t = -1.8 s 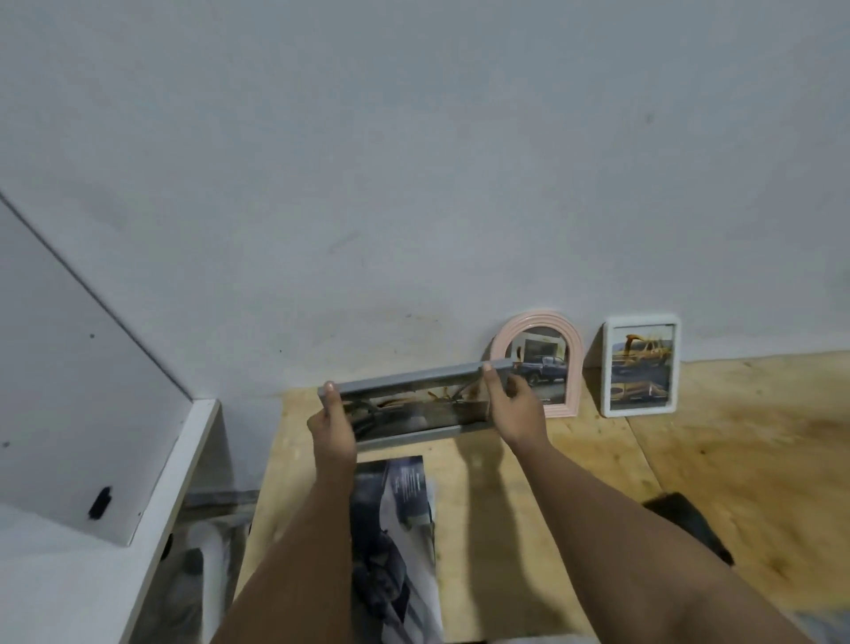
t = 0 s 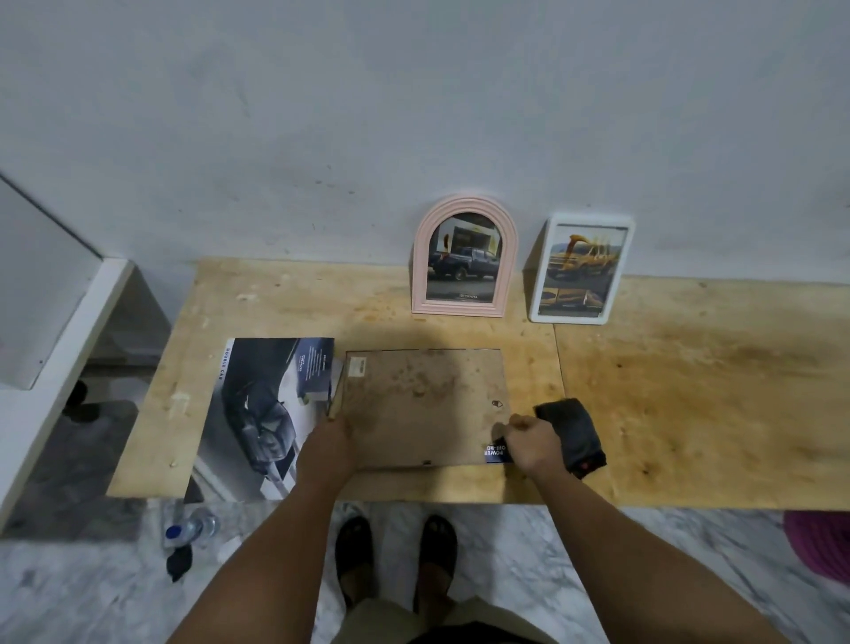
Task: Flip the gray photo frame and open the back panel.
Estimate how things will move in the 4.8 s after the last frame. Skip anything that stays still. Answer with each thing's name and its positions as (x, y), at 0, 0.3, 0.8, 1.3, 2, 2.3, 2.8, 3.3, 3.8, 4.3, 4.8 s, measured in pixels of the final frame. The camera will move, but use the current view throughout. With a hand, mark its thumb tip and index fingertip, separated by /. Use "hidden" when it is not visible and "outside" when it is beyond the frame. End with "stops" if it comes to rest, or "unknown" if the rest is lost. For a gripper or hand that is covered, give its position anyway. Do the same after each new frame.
brown cardboard back panel: (425, 408) (422, 406) (423, 407) (421, 404) (423, 405) (442, 406) (516, 401) (606, 387) (581, 378) (589, 380) (589, 380)
left hand: (346, 437)/(343, 423) (334, 429)/(341, 422) (331, 425)/(342, 404) (333, 423)/(341, 401) (332, 425)/(339, 403) (336, 432)/(340, 410) (339, 430)/(340, 416) (338, 432)/(339, 411) (338, 439)/(331, 415) (377, 445)/(348, 407) (378, 446)/(346, 403)
right hand: (504, 431)/(505, 433) (511, 430)/(502, 439) (514, 431)/(505, 440) (509, 430)/(503, 433) (503, 429)/(503, 422) (521, 437)/(518, 437) (614, 426)/(597, 421) (699, 417)/(698, 416) (620, 379)/(624, 369) (471, 413)/(483, 381) (470, 408)/(486, 376)

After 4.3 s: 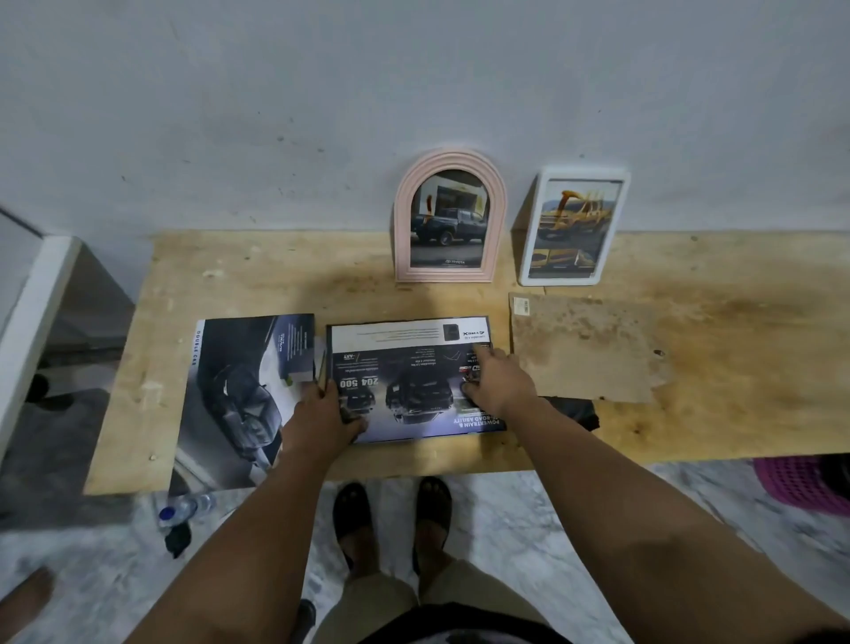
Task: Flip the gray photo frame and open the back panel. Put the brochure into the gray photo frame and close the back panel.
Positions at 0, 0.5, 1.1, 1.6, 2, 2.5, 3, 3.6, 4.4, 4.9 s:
purple and black brochure with white strip: (414, 378) (410, 380) (409, 380) (413, 377) (414, 375) (412, 377) (417, 371) (348, 329) (144, 366) (139, 402)
left hand: (367, 424)/(334, 386) (368, 425)/(332, 383) (368, 427)/(337, 380) (367, 428)/(337, 380) (367, 426)/(336, 378) (366, 425)/(337, 379) (358, 366)/(336, 354) (260, 317)/(274, 336) (85, 426)/(92, 428) (128, 470)/(49, 473)
right hand: (463, 385)/(474, 351) (462, 381)/(477, 347) (456, 390)/(463, 350) (457, 370)/(469, 319) (462, 370)/(469, 319) (474, 347)/(486, 357) (497, 320)/(483, 319) (358, 260)/(348, 262) (237, 310)/(237, 292) (209, 324)/(218, 304)

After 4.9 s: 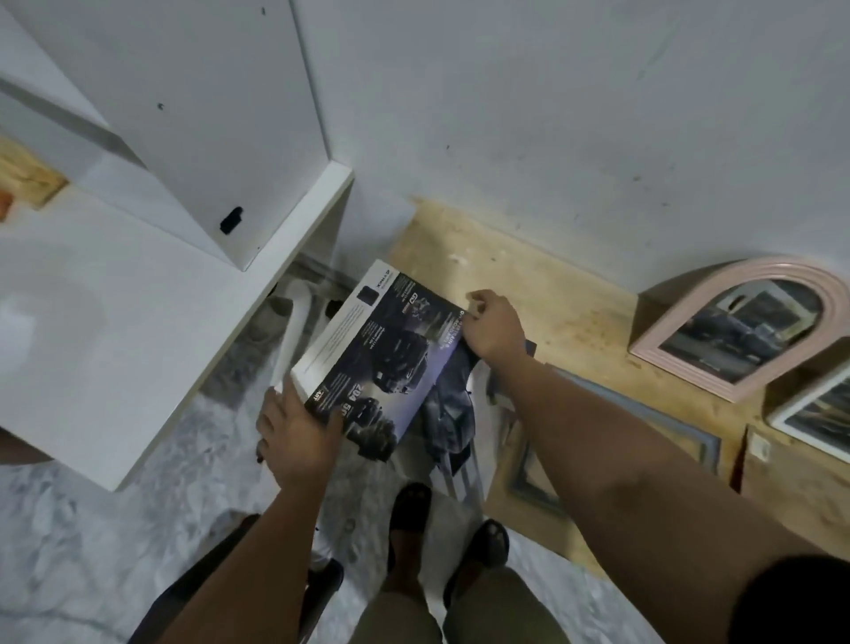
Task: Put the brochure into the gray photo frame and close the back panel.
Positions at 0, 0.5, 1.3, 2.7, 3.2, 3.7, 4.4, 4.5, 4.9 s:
brown cardboard back panel: (805, 498) (805, 498) (805, 498) (805, 498) (805, 498) (805, 498) (805, 498) (805, 498) (792, 526)
gray Hilux Travo brochure: (449, 418) (449, 418) (459, 412) (645, 444) (622, 462) (623, 467) stops
left hand: (343, 412)/(288, 381) (378, 412)/(329, 353) (377, 430)/(327, 377) (564, 426)/(559, 420) (554, 447)/(542, 402) (566, 458)/(557, 411) (577, 453)/(564, 433) (579, 449)/(566, 426) (582, 438)/(564, 421)
right hand: (464, 316)/(471, 298) (465, 379)/(473, 319) (513, 364)/(506, 339) (730, 505)/(727, 485) (693, 521)/(706, 502) (680, 504)/(701, 466) (759, 495)/(753, 485) (819, 509)/(806, 505) outside

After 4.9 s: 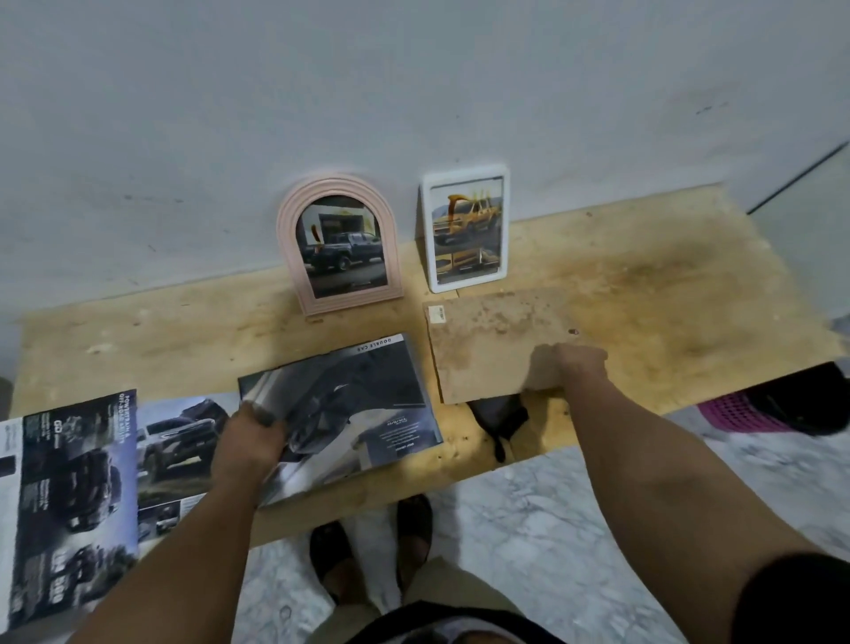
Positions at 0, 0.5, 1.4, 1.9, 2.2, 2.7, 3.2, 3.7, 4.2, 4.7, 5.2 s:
brown cardboard back panel: (507, 345) (513, 337) (347, 395) (346, 409) (344, 413) (347, 414) stops
left hand: (279, 423)/(261, 421) (283, 419)/(264, 419) (257, 457)/(257, 473) (261, 466)/(250, 446) (280, 446)/(260, 414) (286, 421)/(265, 391) (295, 415)/(269, 378) (298, 406)/(273, 380) (287, 405)/(271, 372) (298, 416)/(278, 379) (291, 409)/(281, 385)
right hand: (557, 345)/(586, 352) (594, 354)/(596, 353) (424, 402)/(425, 401) (410, 423)/(421, 396) (372, 411)/(374, 373) (350, 399)/(362, 355) (360, 409)/(368, 346) (358, 405)/(348, 351) (341, 428)/(337, 362) (330, 438)/(308, 382) (330, 427)/(312, 381)

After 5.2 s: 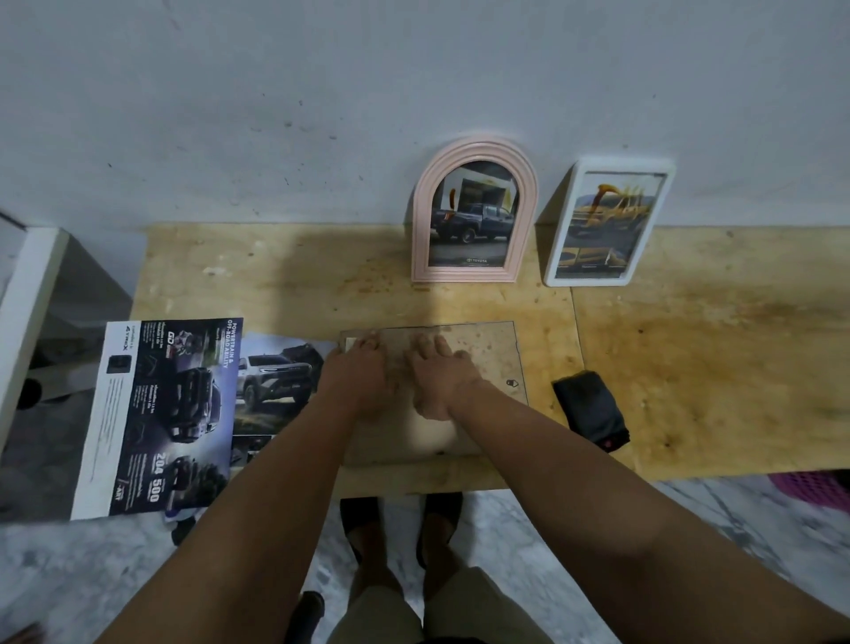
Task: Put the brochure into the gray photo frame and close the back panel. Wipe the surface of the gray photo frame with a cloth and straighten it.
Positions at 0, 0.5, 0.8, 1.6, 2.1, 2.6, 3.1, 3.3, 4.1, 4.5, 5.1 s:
gray photo frame: (432, 393) (432, 393) (432, 393) (427, 392) (429, 392) (428, 395) (432, 394) (445, 379) (446, 387) (447, 392) (446, 379)
brown cardboard back panel: (434, 392) (435, 392) (434, 392) (431, 390) (434, 391) (433, 395) (437, 394) (450, 381) hidden hidden hidden
left hand: (393, 374)/(382, 347) (358, 377)/(362, 347) (357, 375)/(359, 340) (405, 417)/(370, 347) (395, 441)/(369, 379) (388, 456)/(370, 396) (375, 434)/(347, 404) (349, 404)/(360, 389) (341, 343)/(353, 353) (351, 386)/(365, 394) (359, 385)/(366, 393)
right hand: (425, 401)/(411, 350) (406, 399)/(385, 351) (403, 398)/(382, 347) (462, 403)/(483, 339) (484, 443)/(500, 379) (485, 442)/(499, 381) (519, 417)/(526, 396) (547, 389)/(549, 364) (574, 343)/(568, 358) (544, 389)/(525, 395) (592, 390)/(612, 379)

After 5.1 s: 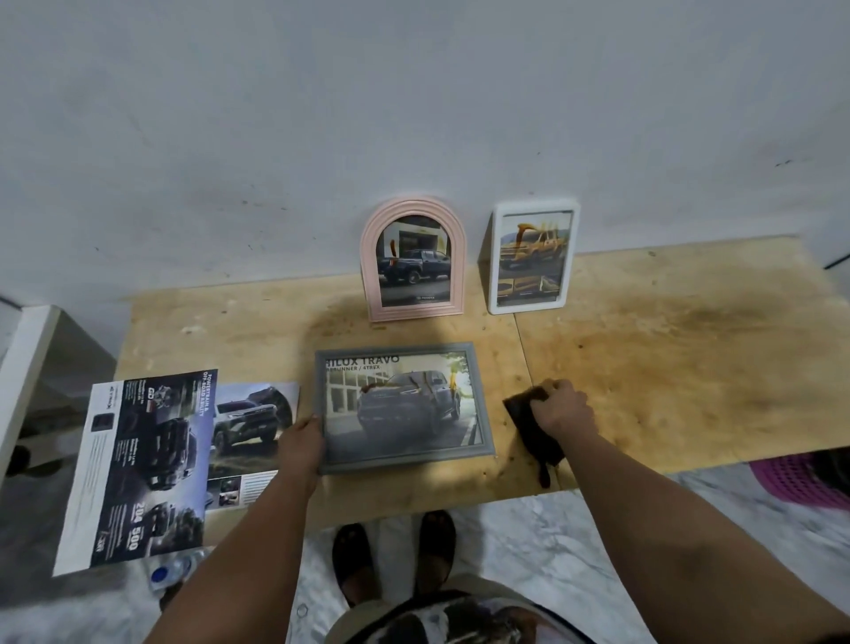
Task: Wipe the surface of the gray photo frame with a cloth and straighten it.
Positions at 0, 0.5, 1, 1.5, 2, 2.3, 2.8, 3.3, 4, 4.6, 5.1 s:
black cloth: (535, 425) (534, 415) (486, 392) (401, 397) (361, 390) (361, 424) (389, 419) (394, 382) (369, 433) (378, 389) (372, 435)
left hand: (319, 419)/(329, 426) (339, 420)/(327, 431) (339, 453)/(321, 438) (348, 473)/(321, 424) (360, 469)/(319, 417) stops
right hand: (535, 404)/(555, 392) (533, 420)/(539, 420) (487, 415)/(471, 402) (399, 379)/(399, 385) (354, 397)/(362, 390) (358, 436)/(361, 430) (391, 406)/(381, 415) (393, 381)/(390, 378) (366, 452)/(366, 445) (368, 394)/(375, 396) (368, 449)/(374, 455)

